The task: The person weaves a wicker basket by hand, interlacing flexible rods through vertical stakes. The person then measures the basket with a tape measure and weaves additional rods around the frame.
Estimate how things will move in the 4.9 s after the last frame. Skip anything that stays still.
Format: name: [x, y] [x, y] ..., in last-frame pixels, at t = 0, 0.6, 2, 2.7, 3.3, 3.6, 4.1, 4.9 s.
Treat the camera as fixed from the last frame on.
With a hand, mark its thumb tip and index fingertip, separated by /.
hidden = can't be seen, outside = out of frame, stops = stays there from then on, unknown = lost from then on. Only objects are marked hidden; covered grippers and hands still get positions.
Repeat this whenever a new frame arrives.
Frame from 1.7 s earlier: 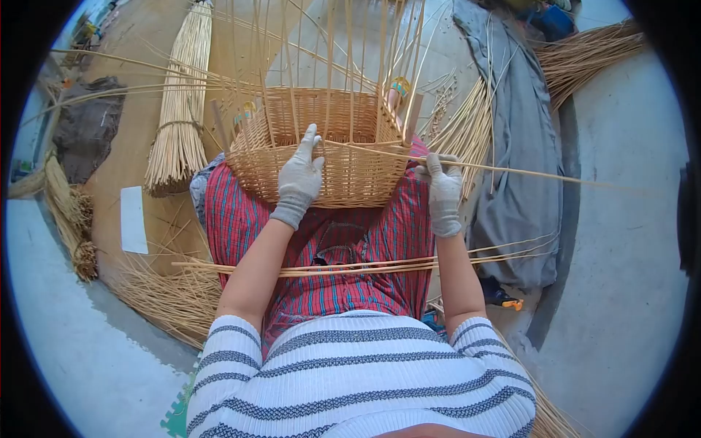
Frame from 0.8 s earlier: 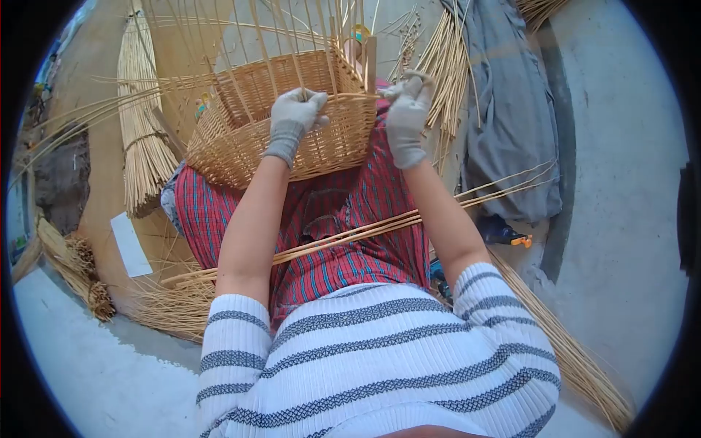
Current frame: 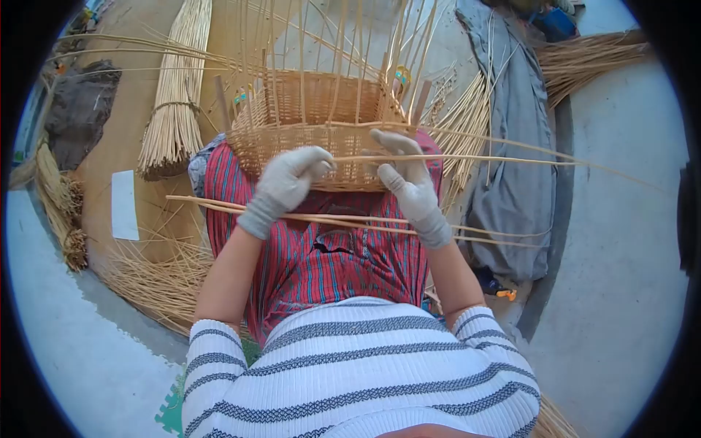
unfinished wicker basket: [323, 131] [323, 129] [330, 127] [342, 127] [335, 128] [327, 130] [310, 132] [320, 132]
long wicker rod: [438, 158] [470, 135] [425, 117] [463, 137] [389, 127] [429, 67] hidden hidden
long wicker rod: [367, 219] [367, 219] [367, 219] [367, 219] [367, 219] [367, 219] [370, 172] [418, 136]
left hand: [313, 163]/[320, 155] [305, 133]/[293, 106] [396, 121]/[389, 126] [410, 146]/[420, 106] [357, 86]/[352, 89] [424, 121]/[420, 90] [305, 183]/[305, 173] [275, 133]/[267, 105]
right hand: [394, 158]/[392, 143] [417, 132]/[416, 132] [462, 94]/[465, 92] [483, 123]/[482, 115] [396, 125]/[411, 116] [405, 111]/[416, 109] [322, 210]/[313, 197] [404, 130]/[408, 135]

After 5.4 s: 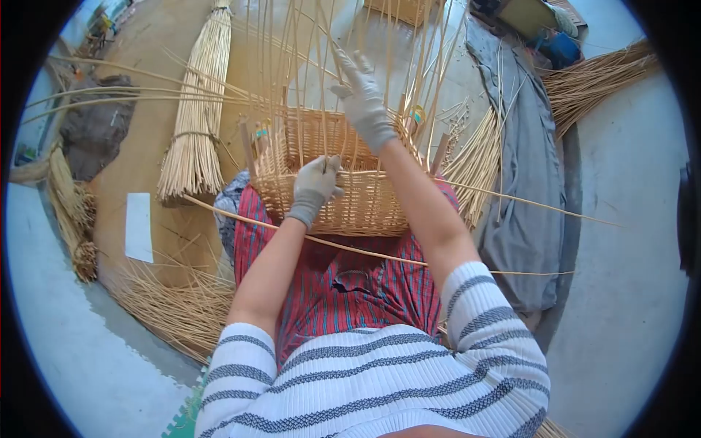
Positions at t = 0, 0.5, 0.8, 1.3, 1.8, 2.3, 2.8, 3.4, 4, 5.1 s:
unfinished wicker basket: [340, 177] [344, 179] [341, 176] [343, 176] [347, 176] [343, 194] stops
long wicker rod: [345, 99] [460, 155] [481, 175] [469, 130] [566, 220] [566, 220] hidden hidden hidden hidden
long wicker rod: [367, 253] [367, 253] [367, 253] [367, 253] [386, 254] [426, 215] hidden hidden hidden hidden
left hand: [339, 157]/[337, 169] [351, 158]/[339, 150] [355, 147]/[339, 144] [394, 163]/[385, 173] [378, 180]/[374, 151] [327, 234]/[324, 233] [308, 237]/[304, 240] [326, 257]/[321, 255] [330, 257]/[322, 252] [333, 256]/[324, 254]
right hand: [338, 80]/[341, 53] [431, 156]/[417, 160] [426, 173]/[413, 172] [421, 93]/[428, 76] [364, 276]/[365, 250] [370, 228]/[366, 221] unknown

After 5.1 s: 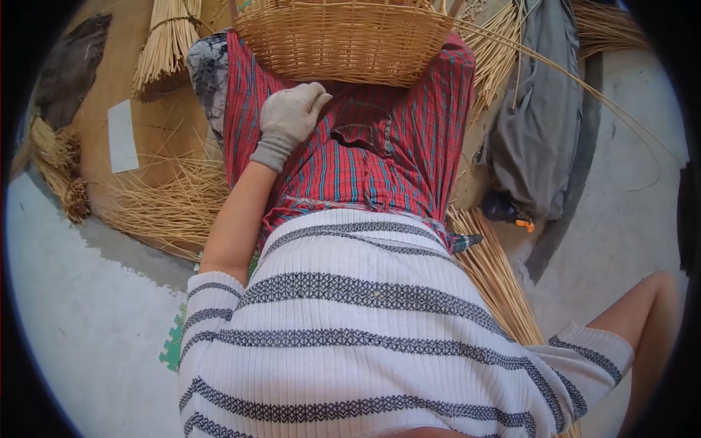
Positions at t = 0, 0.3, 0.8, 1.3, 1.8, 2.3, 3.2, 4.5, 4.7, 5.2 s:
unfinished wicker basket: [345, 39] [345, 39] [345, 39] [345, 39] [332, 23] [337, 22] [337, 24] [348, 21] stops
long wicker rod: hidden hidden hidden hidden [435, 7] [447, 11] [494, 11] [538, 42] [536, 65] [542, 67]
left hand: [330, 96]/[319, 96] [331, 95]/[320, 94] [328, 97]/[319, 95] [320, 78]/[313, 75] [263, 24]/[250, 4] [316, 2]/[312, 10] outside/[308, 6] outside outside [431, 16]/[420, 12]

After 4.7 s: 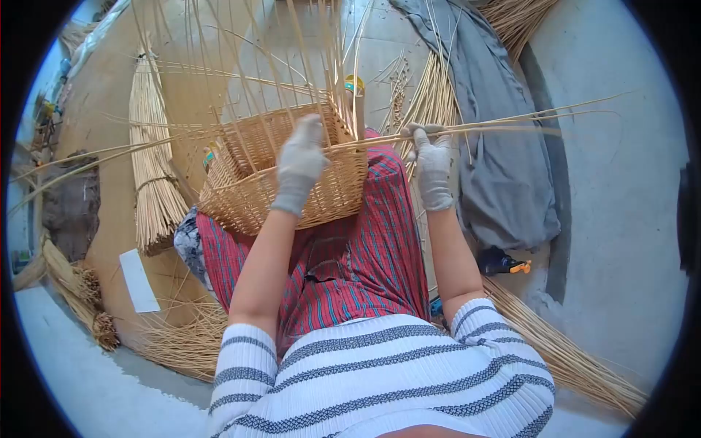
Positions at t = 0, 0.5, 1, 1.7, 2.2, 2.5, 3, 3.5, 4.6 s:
long wicker rod: [460, 128] [464, 130] [489, 87] [489, 87] [489, 87] hidden hidden hidden hidden
left hand: [314, 127]/[309, 129] [346, 142]/[338, 140] [236, 203]/[216, 182] [237, 182]/[219, 169] [281, 196]/[253, 169] [328, 225]/[329, 197] [325, 223]/[327, 198] [325, 219]/[324, 199] unknown
right hand: [418, 124]/[421, 126] [373, 115]/[375, 97] [314, 164]/[315, 138] [310, 137]/[315, 118] [312, 136]/[318, 120] [318, 139]/[321, 120] [347, 149]/[344, 138] [400, 169]/[402, 167] [400, 175]/[400, 173]

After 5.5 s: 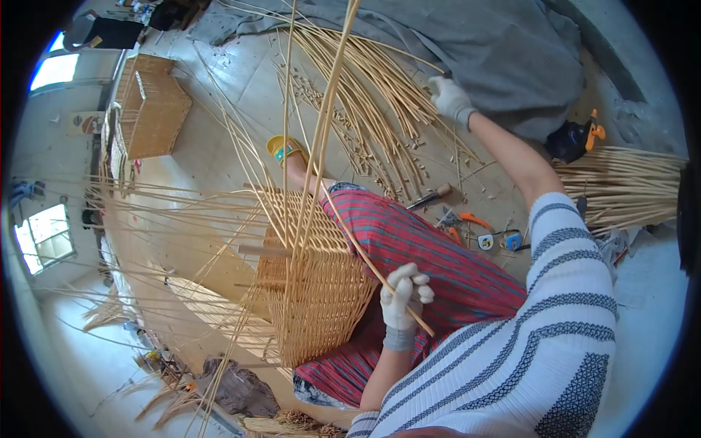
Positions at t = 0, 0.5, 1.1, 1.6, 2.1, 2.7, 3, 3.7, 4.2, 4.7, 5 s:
small bunch of wicker rods: [361, 254] [360, 231] [367, 238] [368, 240] [370, 241] [371, 242] [363, 233] [363, 242] [373, 273] [361, 262] [359, 259]
pair of wicker rods: hidden hidden hidden hidden hidden [453, 137] [419, 131] [378, 124] [365, 268] [350, 255] [349, 252]
left hand: [402, 282]/[410, 266] [414, 278]/[422, 264] [409, 276]/[421, 261] [408, 274]/[419, 259] [407, 273]/[419, 257] [404, 277]/[416, 258] [403, 274]/[417, 255] [400, 279]/[414, 258] [385, 287]/[398, 253] [368, 268]/[382, 256] [367, 269]/[382, 254]
right hand: [431, 97]/[431, 82] [410, 80]/[410, 79] [431, 114]/[436, 107] [419, 141]/[423, 138] [405, 179]/[410, 178] [481, 156]/[477, 150] [450, 163]/[447, 164] [419, 171]/[411, 165] [421, 323]/[423, 331] [419, 153]/[418, 144] [409, 127]/[409, 114]

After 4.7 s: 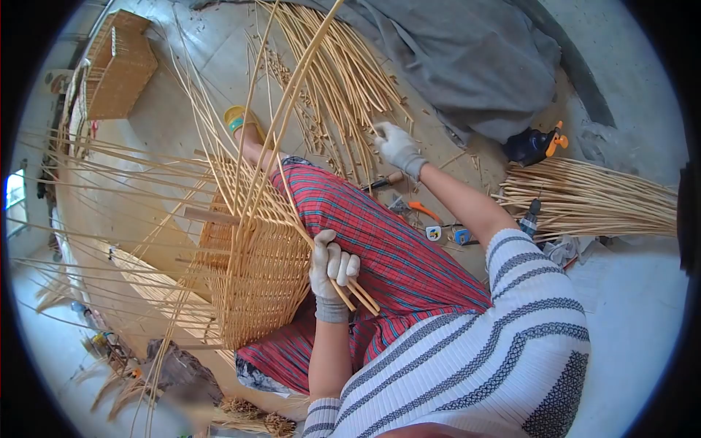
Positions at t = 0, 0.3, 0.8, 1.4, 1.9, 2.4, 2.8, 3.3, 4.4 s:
pair of wicker rods: [296, 228] [295, 225] [294, 222] [292, 223] [292, 223] [292, 220] [292, 218] [292, 213] [294, 221]
thick wicker rod: hidden hidden hidden hidden hidden hidden hidden [370, 76] [368, 127]
right hand: [376, 137]/[376, 128] [369, 111]/[372, 99] [384, 108]/[385, 101] [358, 155]/[370, 149] [365, 167]/[374, 167] [355, 185]/[364, 182] [348, 172]/[359, 172] [391, 109]/[390, 101] [386, 191]/[371, 189]

